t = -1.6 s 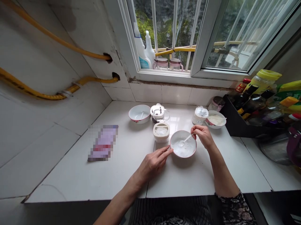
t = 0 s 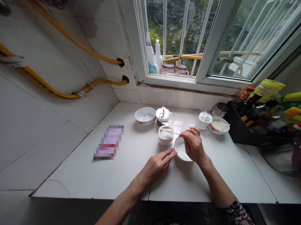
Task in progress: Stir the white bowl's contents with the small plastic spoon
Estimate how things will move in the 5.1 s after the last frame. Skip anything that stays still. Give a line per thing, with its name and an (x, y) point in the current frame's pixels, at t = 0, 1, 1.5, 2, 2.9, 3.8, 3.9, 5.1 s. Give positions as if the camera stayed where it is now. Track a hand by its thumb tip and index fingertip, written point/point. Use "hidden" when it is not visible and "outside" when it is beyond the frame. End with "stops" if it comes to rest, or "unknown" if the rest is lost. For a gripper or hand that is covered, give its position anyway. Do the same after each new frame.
small white plastic spoon: (174, 133) (191, 145) (186, 137) (177, 131) (188, 144) stops
right hand: (185, 137)/(178, 139) (198, 139)/(196, 142) (196, 133)/(194, 133) (188, 135)/(183, 137) (196, 138)/(193, 140) (193, 141)/(191, 144) (194, 140)/(192, 142) (195, 139)/(193, 141)

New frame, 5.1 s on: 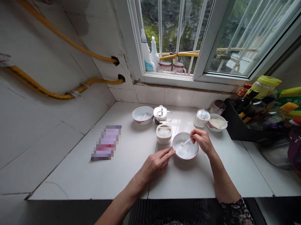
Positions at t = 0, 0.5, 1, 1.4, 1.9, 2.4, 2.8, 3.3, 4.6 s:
small white plastic spoon: (186, 142) (186, 141) (176, 128) (184, 134) (186, 144) (186, 140) (186, 139) (173, 129) (184, 141)
right hand: (194, 137)/(191, 139) (195, 135)/(192, 137) (186, 131)/(183, 131) (194, 132)/(190, 135) (191, 139)/(189, 144) (196, 135)/(193, 136) (197, 134)/(194, 135) (183, 131)/(179, 132) (194, 136)/(191, 138)

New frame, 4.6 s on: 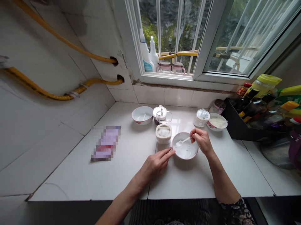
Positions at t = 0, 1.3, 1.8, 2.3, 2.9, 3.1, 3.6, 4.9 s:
small white plastic spoon: (184, 141) (183, 141) (177, 127) (185, 134) (184, 143) (185, 142) (186, 138) (182, 141)
right hand: (194, 136)/(191, 138) (193, 136)/(190, 138) (188, 128)/(185, 129) (195, 131)/(191, 133) (190, 139)/(187, 143) (194, 137)/(191, 140) (196, 133)/(194, 135) (189, 137)/(183, 139)

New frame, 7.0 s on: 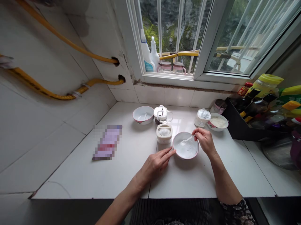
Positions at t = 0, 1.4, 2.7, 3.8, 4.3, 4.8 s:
small white plastic spoon: (188, 139) (188, 139) (192, 142) (184, 132) (171, 132) (168, 133)
right hand: (196, 134)/(192, 136) (197, 133)/(193, 135) (197, 134)/(194, 139) (194, 127)/(191, 127) (183, 133)/(174, 134) (181, 133)/(171, 135)

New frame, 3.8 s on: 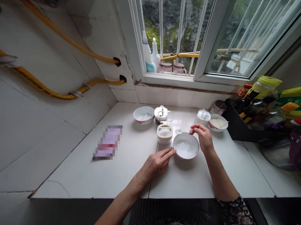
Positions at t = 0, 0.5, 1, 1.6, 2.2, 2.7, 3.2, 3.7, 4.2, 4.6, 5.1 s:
small white plastic spoon: (184, 132) (172, 132) (168, 133) (166, 134) (167, 132) (167, 132) (168, 131) (166, 133) (168, 132) (166, 133) (170, 130)
right hand: (194, 128)/(191, 128) (183, 134)/(175, 134) (181, 133)/(171, 135) (178, 133)/(170, 137) (177, 133)/(170, 138) (179, 132)/(169, 135) (181, 131)/(171, 134) (178, 134)/(169, 137) (179, 135)/(170, 135) (178, 135)/(168, 136) (184, 134)/(175, 133)

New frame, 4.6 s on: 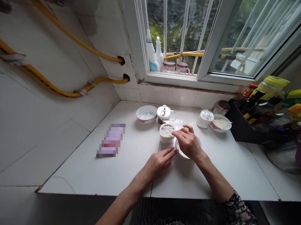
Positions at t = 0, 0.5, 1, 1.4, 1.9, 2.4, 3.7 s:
small white plastic spoon: (169, 133) (174, 130) (195, 143) (195, 142) (192, 139) (175, 130) (189, 141)
right hand: (181, 135)/(171, 136) (187, 134)/(178, 133) (200, 137)/(196, 142) (200, 138)/(196, 141) (201, 134)/(198, 134) (185, 130)/(179, 131) (196, 134)/(193, 136)

